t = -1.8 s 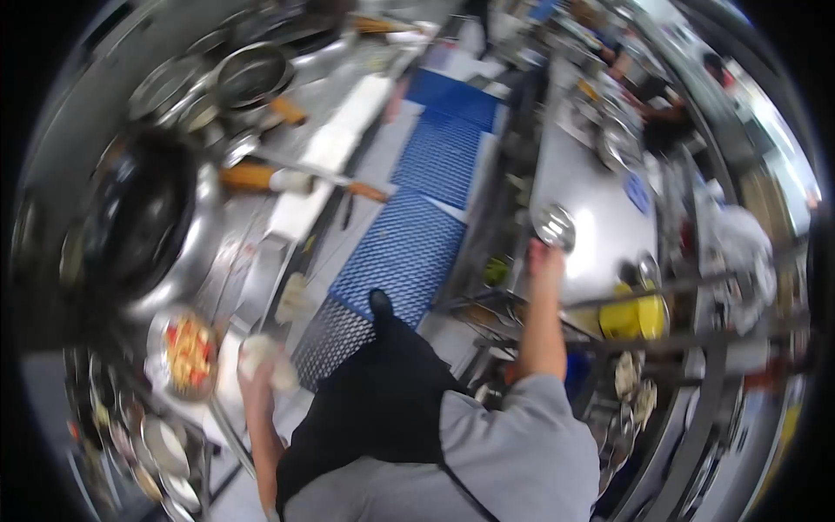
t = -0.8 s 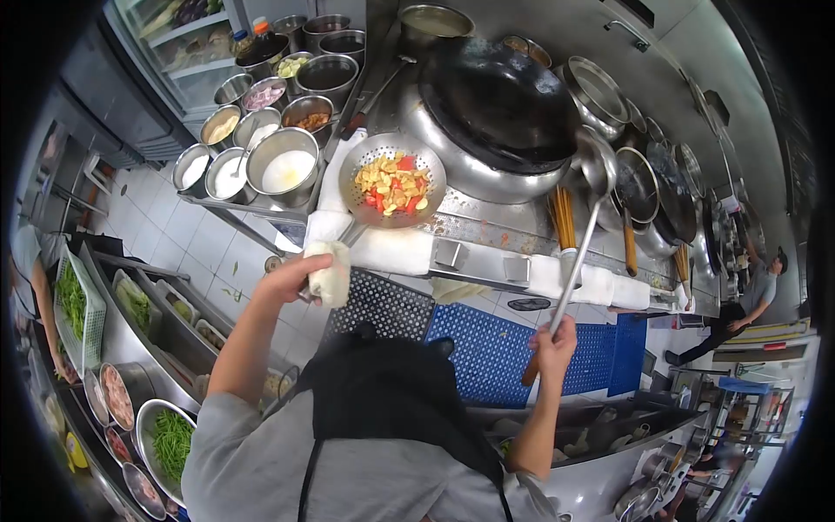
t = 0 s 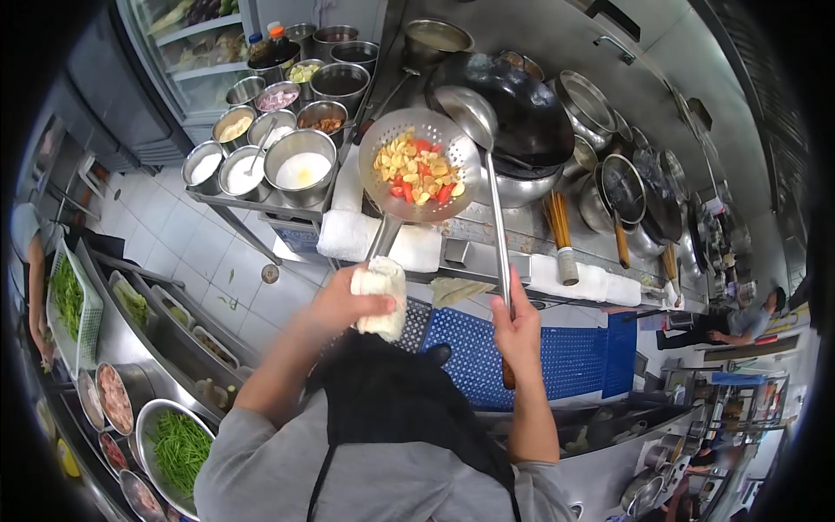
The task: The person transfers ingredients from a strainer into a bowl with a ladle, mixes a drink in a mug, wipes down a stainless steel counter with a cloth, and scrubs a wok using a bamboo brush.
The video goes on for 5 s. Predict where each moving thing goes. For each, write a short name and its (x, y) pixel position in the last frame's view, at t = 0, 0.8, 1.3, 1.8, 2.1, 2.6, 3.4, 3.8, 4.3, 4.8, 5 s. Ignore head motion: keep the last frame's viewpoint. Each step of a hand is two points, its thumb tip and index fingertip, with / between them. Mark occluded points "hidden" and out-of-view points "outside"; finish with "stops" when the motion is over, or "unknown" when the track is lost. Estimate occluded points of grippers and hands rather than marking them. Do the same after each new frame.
perforated steel strainer: (419, 164) (496, 243) (568, 360) (586, 402) (575, 395) (582, 394) (616, 385) (621, 390) (623, 418) (624, 461) (623, 479)
steel ladle with wooden handle: (467, 115) (691, 307) (680, 409) (671, 509) (640, 518) (634, 511) (688, 398) (682, 455) (631, 510) (656, 503) (654, 505)
folded off-white cloth: (380, 298) (395, 343) (511, 371) (547, 378) (538, 370) (547, 375) (569, 379) (580, 386) (587, 408) (589, 444) (582, 464)
left hand: (393, 303)/(393, 278) (399, 361)/(408, 326) (515, 378)/(517, 364) (553, 382)/(549, 378) (545, 376)/(540, 374) (551, 381)/(549, 379) (570, 389)/(571, 385) (584, 392)/(582, 388) (589, 414)/(589, 411) (587, 453)/(589, 451) (580, 472)/(583, 470)
right hand: (493, 300)/(508, 267) (535, 392)/(514, 372) (568, 464)/(564, 442) (563, 507)/(564, 501) (543, 505)/(542, 504) (516, 511)/outside (551, 451)/(576, 452) (541, 474)/(557, 483) (515, 501)/(522, 515) (524, 508)/(539, 519) (526, 505)/(537, 515)

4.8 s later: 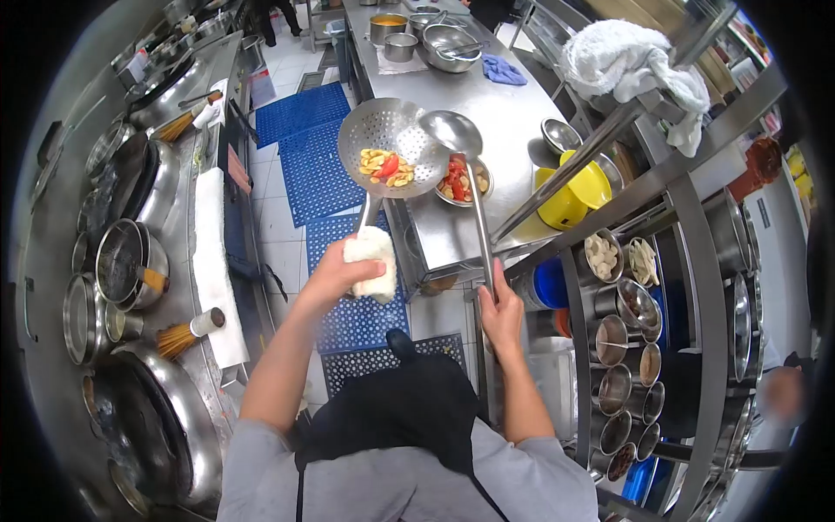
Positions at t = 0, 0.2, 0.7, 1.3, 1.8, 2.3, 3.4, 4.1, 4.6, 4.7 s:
perforated steel strainer: (393, 147) (421, 136) (437, 123) (445, 114) (433, 113) (361, 96) outside (237, 518) (253, 499) (250, 503)
steel ladle with wooden handle: (450, 133) (448, 138) (450, 149) (449, 128) (482, 161) (465, 154) (89, 350) (65, 304) (73, 348) (68, 358)
folded off-white cloth: (370, 262) (402, 252) (417, 237) (433, 232) (423, 236) (372, 233) (267, 510) (321, 516) (351, 521) outside
left hand: (382, 267)/(382, 245) (414, 258)/(413, 237) (430, 243)/(428, 224) (445, 237)/(439, 223) (434, 242)/(421, 223) (388, 237)/(378, 220) (265, 510)/(260, 521) outside outside/(335, 521) outside
right hand: (485, 287)/(500, 258) (481, 283)/(495, 254) (486, 290)/(496, 259) (472, 274)/(490, 246) (493, 308)/(509, 280) (479, 312)/(494, 289) (221, 410)/(194, 387) (88, 329)/(88, 327) (59, 329)/(57, 330) (61, 345)/(63, 357)

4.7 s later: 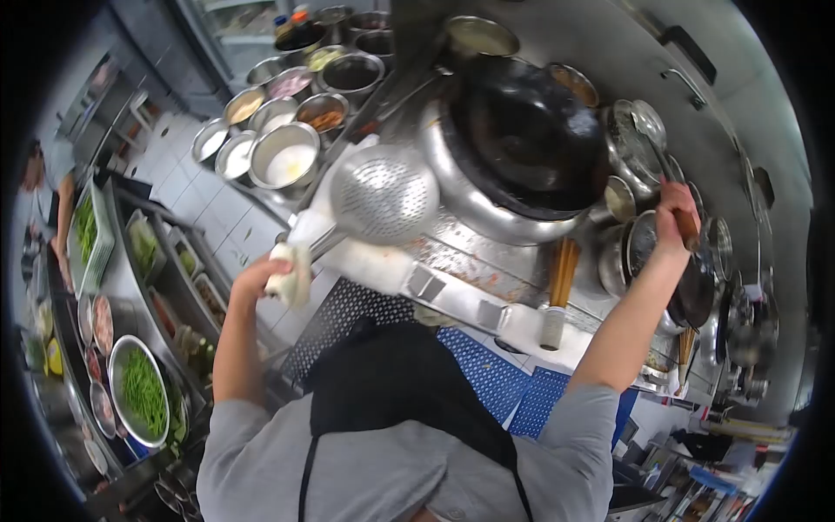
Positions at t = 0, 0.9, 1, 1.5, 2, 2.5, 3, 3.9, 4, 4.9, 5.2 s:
small steel bowl: outside outside outside outside outside (529, 493) (500, 482) hidden hidden hidden hidden
steel ladle with wooden handle: (639, 125) (554, 150) (551, 151) (551, 151) (551, 151) (551, 151) (551, 151) (551, 151) (551, 151) (632, 93) (658, 137)
folded off-white cloth: (290, 274) (403, 331) (440, 340) (462, 300) (462, 300) (454, 301) stops
left hand: (288, 266)/(305, 260) (398, 338)/(417, 310) (436, 348)/(448, 322) (464, 323)/(484, 286) (457, 316)/(479, 288) (444, 388)/(461, 384) (318, 339)/(322, 336) (344, 354)/(349, 346) (323, 347)/(325, 339) (269, 264)/(288, 262) (318, 292)/(328, 275)
right hand: (682, 189)/(672, 174) (538, 268)/(563, 253) (543, 357)/(560, 343) outside outside (500, 499)/(499, 503) (482, 476)/(483, 477) (564, 396)/(557, 388) (565, 363)/(554, 352) (599, 202)/(598, 206) (641, 186)/(639, 185)

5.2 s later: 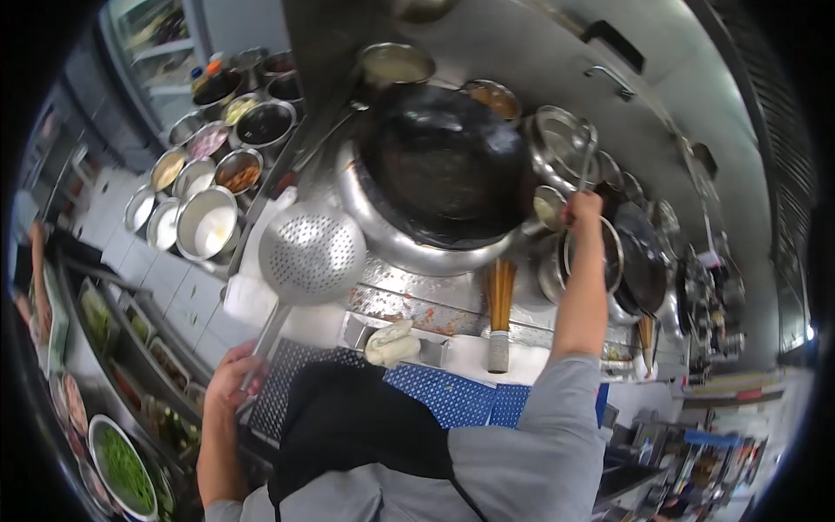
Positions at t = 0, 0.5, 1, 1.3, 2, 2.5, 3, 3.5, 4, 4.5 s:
perforated steel strainer: (312, 253) (290, 179) (334, 181) (334, 185) (340, 175) (286, 188) (292, 227) (304, 239) stops
steel ladle with wooden handle: (586, 138) (565, 134) (435, 157) (395, 153) (395, 117) (385, 156) (400, 142) (482, 153) (499, 158) (551, 157)
left hand: (258, 361)/(265, 341) (281, 343)/(255, 300) (326, 323)/(293, 287) (324, 330)/(292, 292) (316, 340)/(284, 303) (267, 352)/(245, 311) (253, 361)/(254, 328) (243, 336)/(239, 310) (311, 299)/(336, 281) (294, 295)/(303, 261)
right hand: (571, 195)/(569, 194) (607, 175)/(588, 164) (518, 254)/(466, 242) (482, 314)/(421, 308) (489, 326)/(446, 302) (433, 401)/(447, 352) (425, 393)/(444, 359) (469, 386)/(493, 355) (486, 392)/(509, 362) (526, 351)/(546, 324)

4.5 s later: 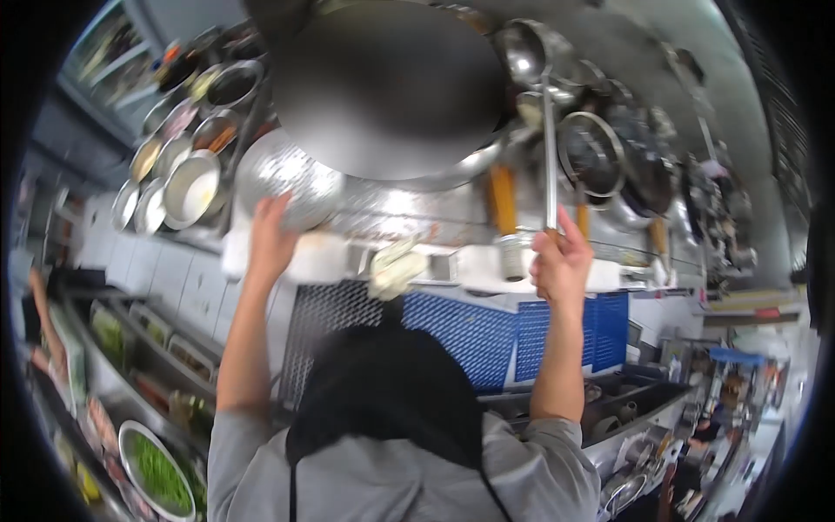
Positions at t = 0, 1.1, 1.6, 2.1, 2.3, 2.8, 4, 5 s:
steel ladle with wooden handle: (526, 52) (552, 74) (542, 123) (526, 190) (531, 194) (510, 158) (523, 173) (523, 173)
left hand: (288, 231)/(290, 192) (259, 276)/(246, 252) (311, 284)/(308, 265) (365, 301)/(368, 285) (346, 290)/(347, 274) (252, 257)/(248, 246) (358, 370)/(349, 369) (351, 345)/(336, 340)
right hand: (539, 236)/(555, 208) (620, 99)/(588, 89) (621, 239)/(578, 219) (564, 334)/(541, 313) (556, 353)/(546, 329) (507, 356)/(528, 325) (473, 364)/(478, 363) (533, 428)/(531, 425)

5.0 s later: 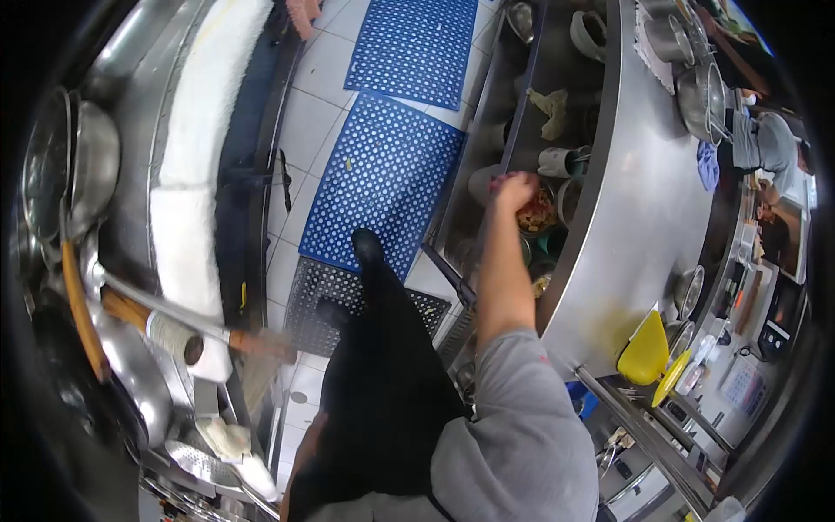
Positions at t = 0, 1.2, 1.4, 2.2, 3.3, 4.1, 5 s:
white mug with blue interior: (558, 162) (449, 256) (403, 453) (315, 517) outside outside hidden
small metal spoon: hidden (467, 200) (367, 439) hidden outside outside outside
left hand: (322, 421)/(321, 419) (325, 500)/(329, 475) outside outside outside outside outside
right hand: (522, 171)/(517, 169) (472, 291)/(460, 299) (444, 469)/(441, 461) outside/(357, 514) outside unknown

